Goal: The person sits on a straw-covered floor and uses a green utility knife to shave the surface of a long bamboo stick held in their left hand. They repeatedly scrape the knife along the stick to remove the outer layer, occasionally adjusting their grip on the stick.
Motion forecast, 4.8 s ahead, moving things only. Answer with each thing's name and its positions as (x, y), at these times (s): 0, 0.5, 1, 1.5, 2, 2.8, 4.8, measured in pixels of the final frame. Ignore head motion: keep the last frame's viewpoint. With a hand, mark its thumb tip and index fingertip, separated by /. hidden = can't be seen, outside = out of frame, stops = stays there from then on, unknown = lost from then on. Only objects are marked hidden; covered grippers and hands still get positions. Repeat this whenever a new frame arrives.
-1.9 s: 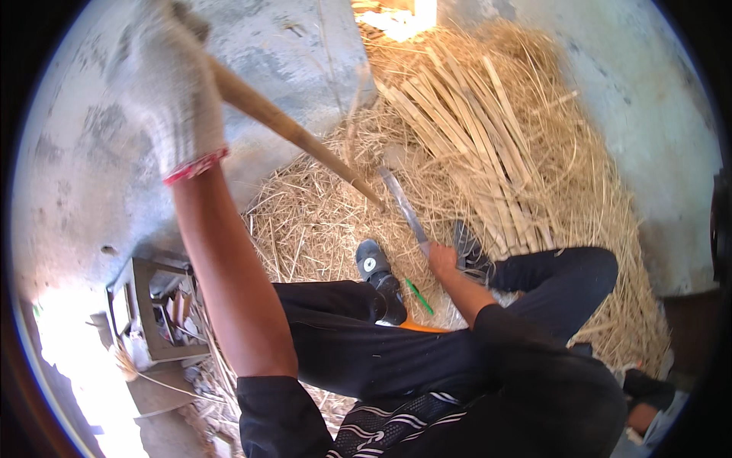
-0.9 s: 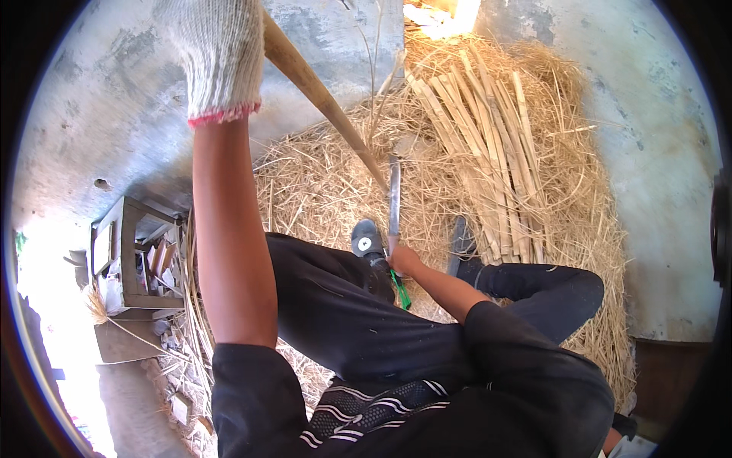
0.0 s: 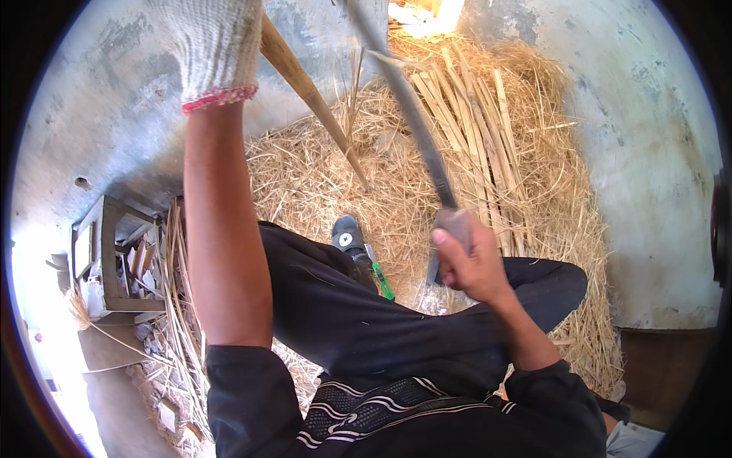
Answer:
long bamboo stick: (318, 105) (295, 102) (293, 103) (285, 106) (279, 104) (300, 104) (371, 17)
machete with wooden handle: (414, 120) (369, 142) (350, 177) (330, 145) (362, 163) (376, 187) (420, 136)
right hand: (433, 231)/(434, 237) (414, 243)/(411, 252) (387, 277)/(396, 276) (376, 231)/(391, 235) (403, 211)/(408, 239) (386, 229)/(395, 237) (423, 172)/(432, 194)

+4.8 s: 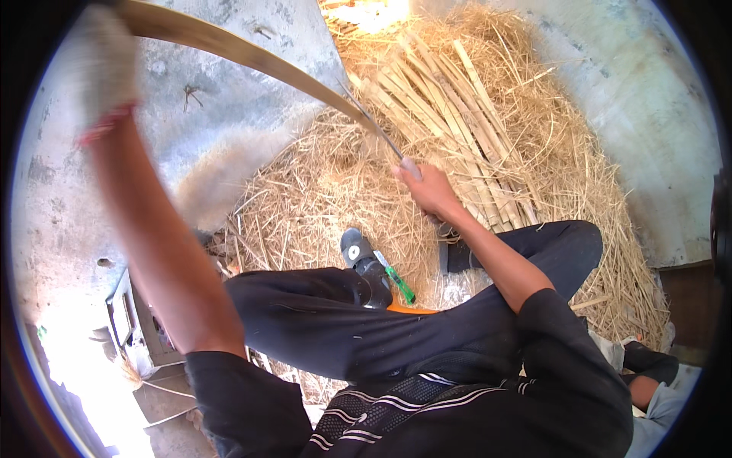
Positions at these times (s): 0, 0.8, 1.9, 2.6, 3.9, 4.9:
long bamboo stick: (265, 63) (306, 63) (288, 90) (275, 119) (263, 133) (265, 153)
machete with wooden handle: (385, 137) (403, 150) (387, 156) (390, 167) (399, 179) (368, 159)
right hand: (395, 174)/(412, 192) (410, 178)/(414, 194) (398, 186)/(401, 204) (393, 183)/(402, 207) (401, 193)/(408, 212) (386, 201)/(388, 206)

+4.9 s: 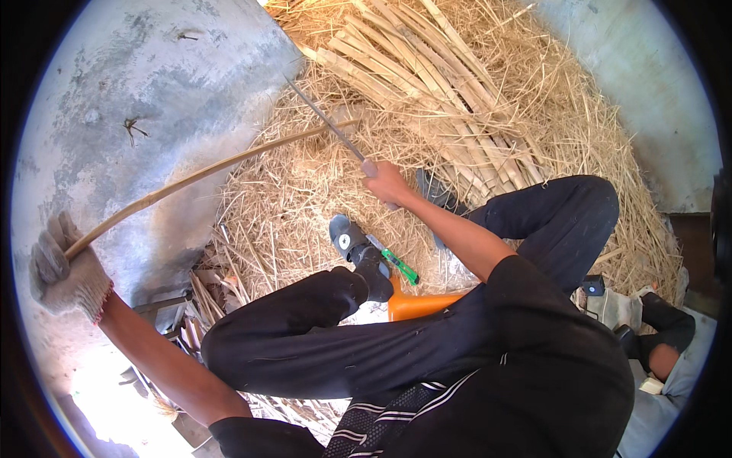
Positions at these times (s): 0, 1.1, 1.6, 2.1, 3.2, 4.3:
long bamboo stick: (212, 169) (205, 165) (208, 163) (202, 156) (184, 181) (151, 214)
machete with wooden handle: (340, 135) (356, 156) (376, 146) (238, 154) (391, 173) (395, 202)
green utility knife: (395, 260) (395, 260) (395, 260) (395, 260) (395, 260) (387, 204)
left hand: (39, 253)/(52, 278) (42, 251)/(47, 273) (48, 247)/(52, 238) (36, 246)/(40, 233) (34, 290)/(39, 301) unknown
right hand: (369, 179)/(373, 183) (359, 184)/(363, 186) (384, 176)/(386, 179) (299, 211)/(301, 202) (399, 213)/(405, 214) (401, 209)/(410, 209)

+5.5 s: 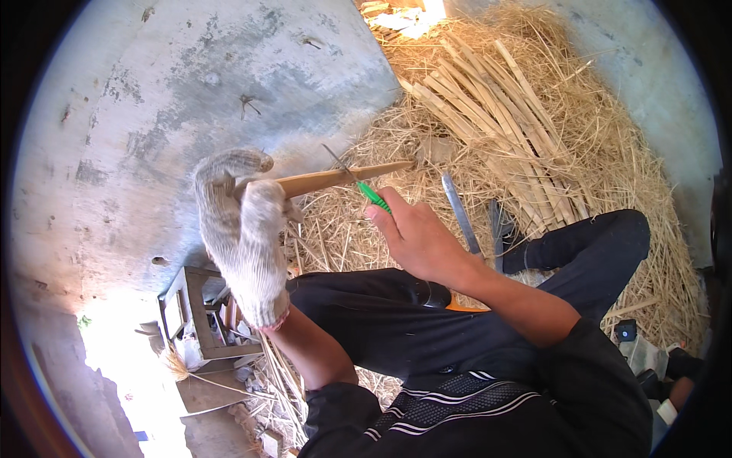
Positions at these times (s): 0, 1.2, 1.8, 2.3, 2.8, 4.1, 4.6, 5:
long bamboo stick: (332, 177) (364, 210) (361, 204) (360, 216) (351, 227) (373, 219) (375, 223) (373, 215)
green utility knife: (364, 188) (392, 236) (346, 244) (359, 272) (350, 305) (385, 259) (362, 278) (398, 229)
left hand: (244, 174)/(252, 165) (310, 250)/(284, 242) (297, 245)/(279, 240) (303, 257)/(283, 242) (299, 269)/(278, 258) (326, 261)/(303, 252) stops
right hand: (372, 209)/(382, 208) (384, 259)/(398, 248) (355, 268)/(363, 248) (360, 285)/(376, 270) (357, 320)/(377, 305) (379, 284)/(396, 274) (373, 290)/(391, 279) (402, 254)/(411, 245)

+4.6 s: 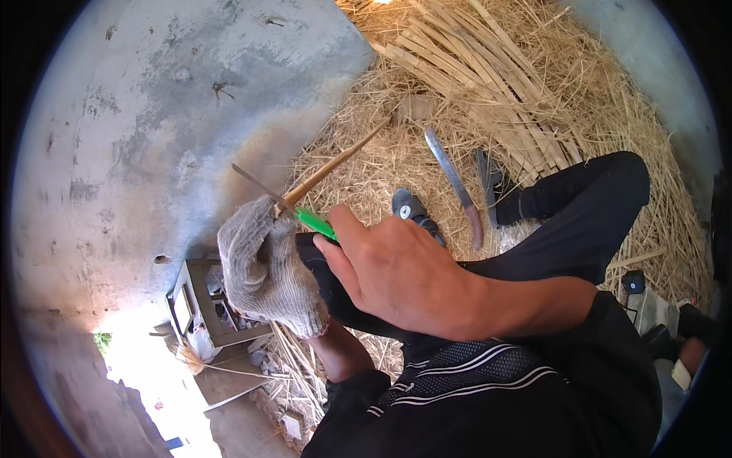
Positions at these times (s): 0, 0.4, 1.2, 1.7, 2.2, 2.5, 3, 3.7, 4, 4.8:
long bamboo stick: (329, 167) (327, 159) (334, 159) (333, 153) (321, 165) (324, 158) (320, 169) (313, 169) (332, 156) (331, 159)
green utility knife: (304, 215) (362, 173) (336, 188) (344, 173) (305, 203) (321, 180) (303, 206) (330, 177) (448, 151) (402, 184)
left hand: (288, 211)/(268, 204) (287, 211)/(266, 205) (299, 211)/(280, 212) (283, 209)/(263, 209) (262, 220)/(243, 218) (271, 215)/(252, 212) (269, 224)/(253, 219) (259, 219)/(242, 213) (280, 206)/(264, 201) (306, 204)/(282, 197)
right hand: (338, 237)/(358, 225) (380, 204)/(389, 194) (350, 216)/(366, 206) (352, 189)/(364, 178) (334, 209)/(349, 199) (336, 199)/(350, 190) (329, 224)/(346, 212) (351, 191)/(360, 182) (449, 161)/(456, 157) (414, 204)/(417, 194)

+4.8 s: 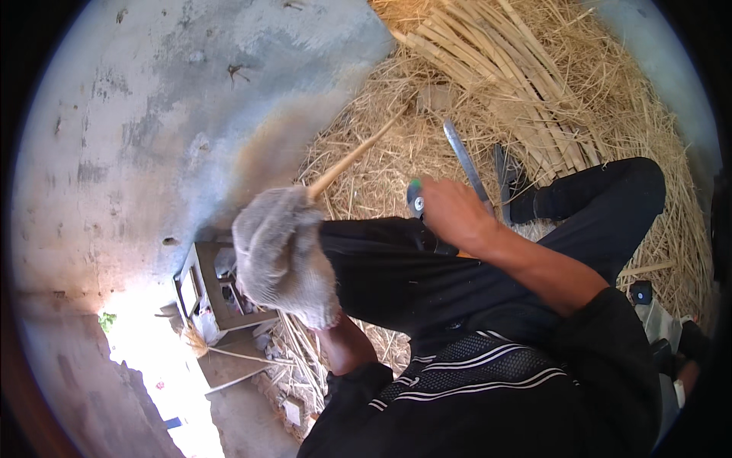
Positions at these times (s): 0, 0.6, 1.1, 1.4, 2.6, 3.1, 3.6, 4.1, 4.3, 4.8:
long bamboo stick: (347, 160) (348, 149) (326, 145) (333, 143) (323, 148) (318, 144) (325, 160) (318, 172) stops
green utility knife: (415, 183) (360, 175) (377, 173) (347, 163) (322, 167) (375, 144) (320, 207) (350, 175) (317, 204) (317, 203)
left hand: (320, 205)/(296, 198) (299, 200)/(278, 197) (263, 197)/(249, 193) (282, 190)/(262, 191) (261, 197)/(245, 196) (240, 192)/(219, 187) (267, 224)/(231, 215) (268, 229)/(241, 225) stops
right hand: (427, 204)/(430, 194) (368, 201)/(381, 192) (387, 192)/(401, 187) (365, 184)/(372, 172) (347, 190)/(350, 177) (377, 156)/(384, 148) (339, 225)/(349, 215) (362, 197)/(369, 190) (328, 226)/(339, 214) (335, 220)/(345, 211)

